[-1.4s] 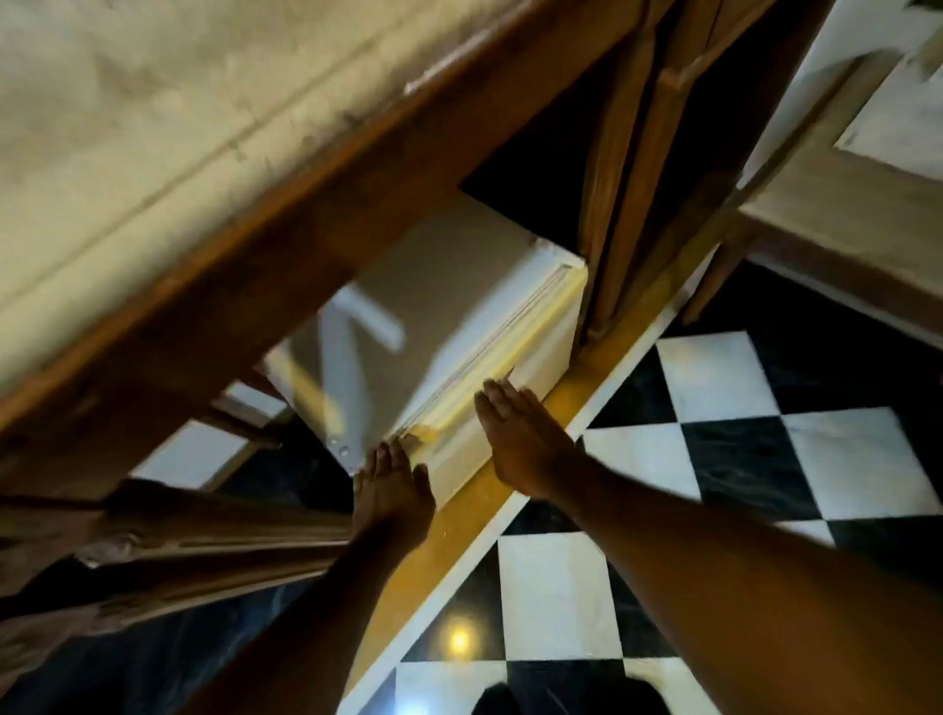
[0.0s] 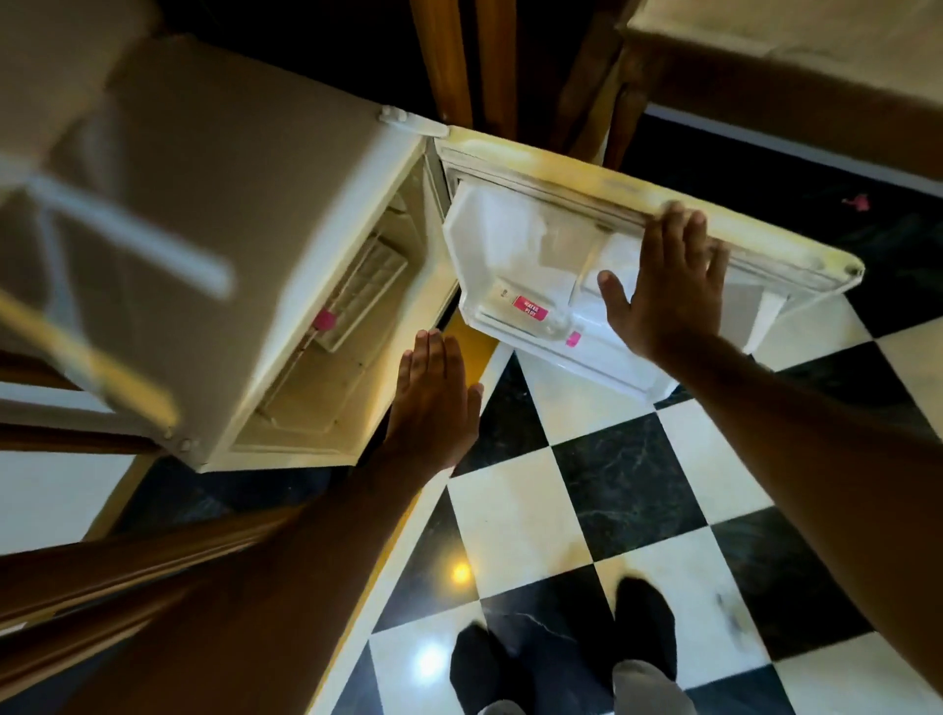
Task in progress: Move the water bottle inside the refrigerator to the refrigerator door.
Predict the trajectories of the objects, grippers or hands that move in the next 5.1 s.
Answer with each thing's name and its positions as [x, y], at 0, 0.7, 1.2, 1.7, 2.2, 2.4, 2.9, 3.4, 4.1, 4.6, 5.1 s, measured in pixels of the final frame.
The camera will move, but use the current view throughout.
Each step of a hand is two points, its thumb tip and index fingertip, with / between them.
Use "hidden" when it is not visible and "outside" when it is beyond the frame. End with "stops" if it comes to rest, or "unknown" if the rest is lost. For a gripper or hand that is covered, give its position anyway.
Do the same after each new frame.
clear water bottle with pink cap: [533, 311] [535, 302] [532, 307] [500, 307] [498, 348] stops
clear water bottle with pink cap: hidden [227, 318] [227, 318] [227, 318] [237, 321] [233, 317] [260, 345] [533, 346] [540, 314] stops
clear water bottle with pink cap: hidden [278, 301] [278, 301] [278, 301] [278, 301] [275, 298] [331, 314] [579, 349] [576, 322] [579, 306] [580, 312]
left hand: [476, 385]/[447, 335] [496, 361]/[486, 325] [491, 349]/[501, 316] [437, 354]/[436, 317] [326, 366]/[289, 341] [318, 360]/[290, 328] [338, 350]/[323, 337] [549, 308]/[516, 315] [562, 266]/[544, 264] [555, 259]/[545, 259] [535, 265]/[535, 241]
right hand: [609, 273]/[667, 216] [553, 300]/[575, 302] [569, 281]/[569, 285] [492, 270]/[509, 245] [398, 298]/[405, 269] [304, 330]/[312, 300] [359, 314]/[376, 301] [562, 325]/[588, 319] [581, 305]/[579, 293] [581, 301]/[583, 256] [595, 260]/[602, 244]

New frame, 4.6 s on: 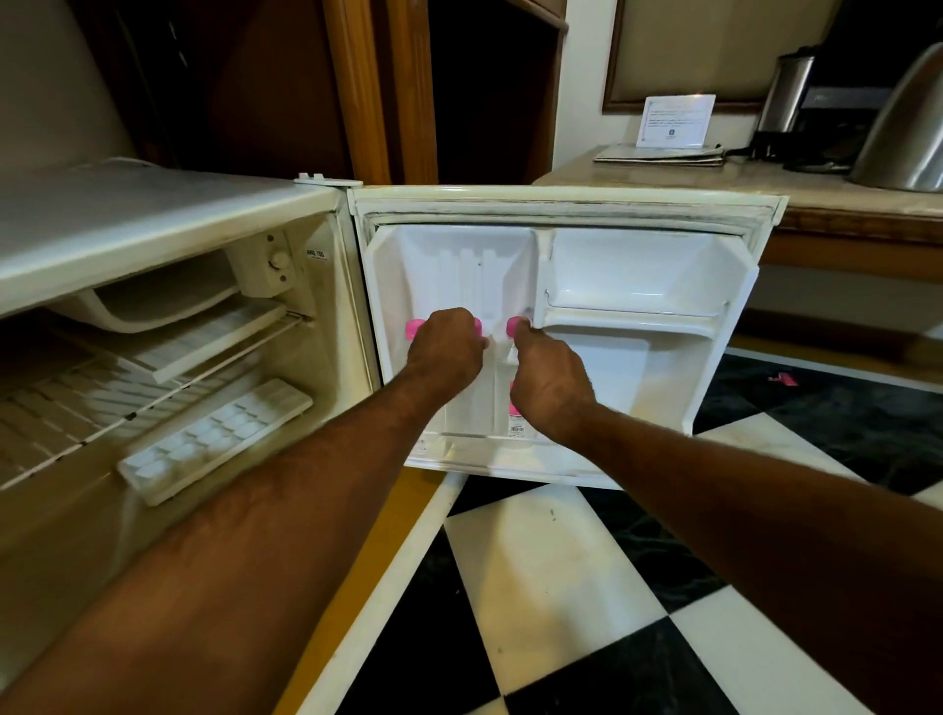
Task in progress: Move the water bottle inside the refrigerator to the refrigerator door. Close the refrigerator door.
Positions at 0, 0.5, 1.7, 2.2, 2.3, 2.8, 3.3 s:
white mini refrigerator door: [557, 327] [557, 327] [567, 346] [532, 427] [504, 439] [189, 499] [133, 426]
left hand: [483, 339]/[471, 342] [456, 326]/[454, 298] [458, 279]/[428, 275] unknown
right hand: [518, 381]/[514, 323] [521, 255]/[527, 250] [573, 244]/[576, 195] [514, 231]/[505, 236] [454, 250]/[440, 251] [252, 290]/[192, 279] [137, 282]/[129, 248]

